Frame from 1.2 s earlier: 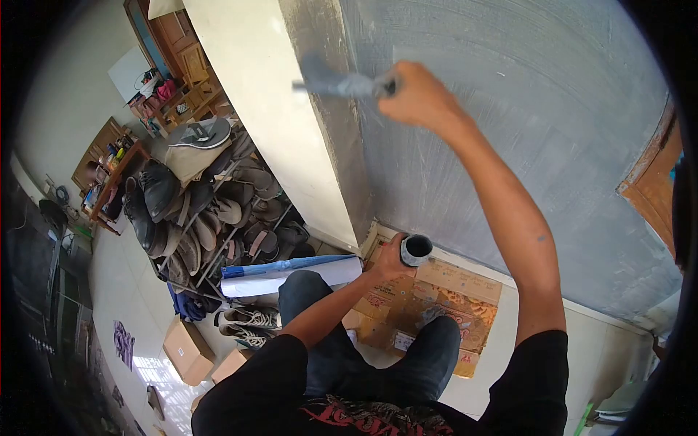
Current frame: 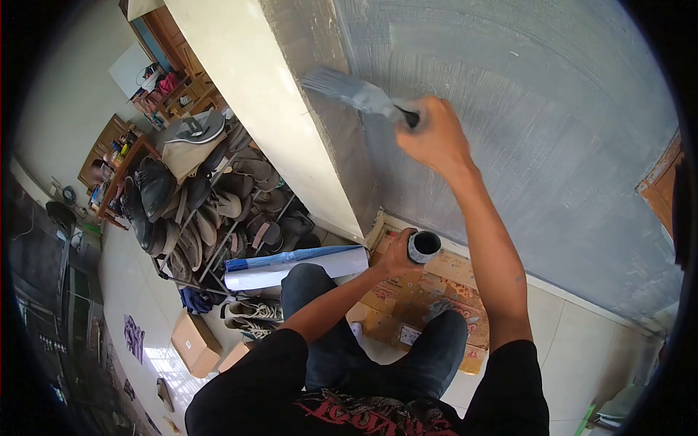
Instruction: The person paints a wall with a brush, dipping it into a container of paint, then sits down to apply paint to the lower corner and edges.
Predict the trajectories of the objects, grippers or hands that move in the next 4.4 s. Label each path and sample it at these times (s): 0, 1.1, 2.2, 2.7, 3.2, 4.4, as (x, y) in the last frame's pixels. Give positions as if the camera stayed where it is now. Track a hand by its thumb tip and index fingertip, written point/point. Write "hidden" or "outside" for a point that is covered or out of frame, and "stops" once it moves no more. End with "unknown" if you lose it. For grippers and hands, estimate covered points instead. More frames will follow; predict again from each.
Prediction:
gray paint-covered brush: (366, 97) (357, 139) (363, 93) (352, 85) (358, 106) (410, 193)
right hand: (395, 126)/(395, 114) (383, 160)/(386, 151) (393, 127)/(392, 99) (393, 110)/(388, 87) (398, 119)/(378, 96) (426, 213)/(426, 205)

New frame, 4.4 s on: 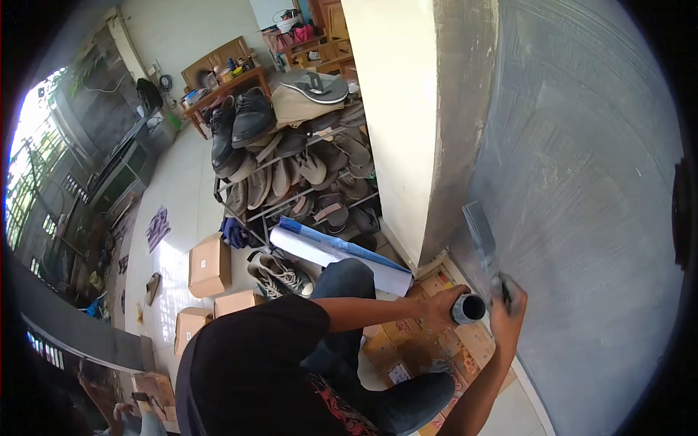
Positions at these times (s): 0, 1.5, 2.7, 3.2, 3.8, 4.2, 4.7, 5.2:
gray paint-covered brush: (487, 255) (474, 174) (473, 186) (481, 193) (470, 187) (469, 199) (466, 218) (473, 219)
right hand: (491, 282)/(494, 274) (497, 203)/(497, 176) (497, 210)/(494, 192) (503, 213)/(504, 194) (494, 211)/(490, 187) (493, 219)/(489, 199) (487, 236)/(486, 218) (493, 242)/(495, 224)

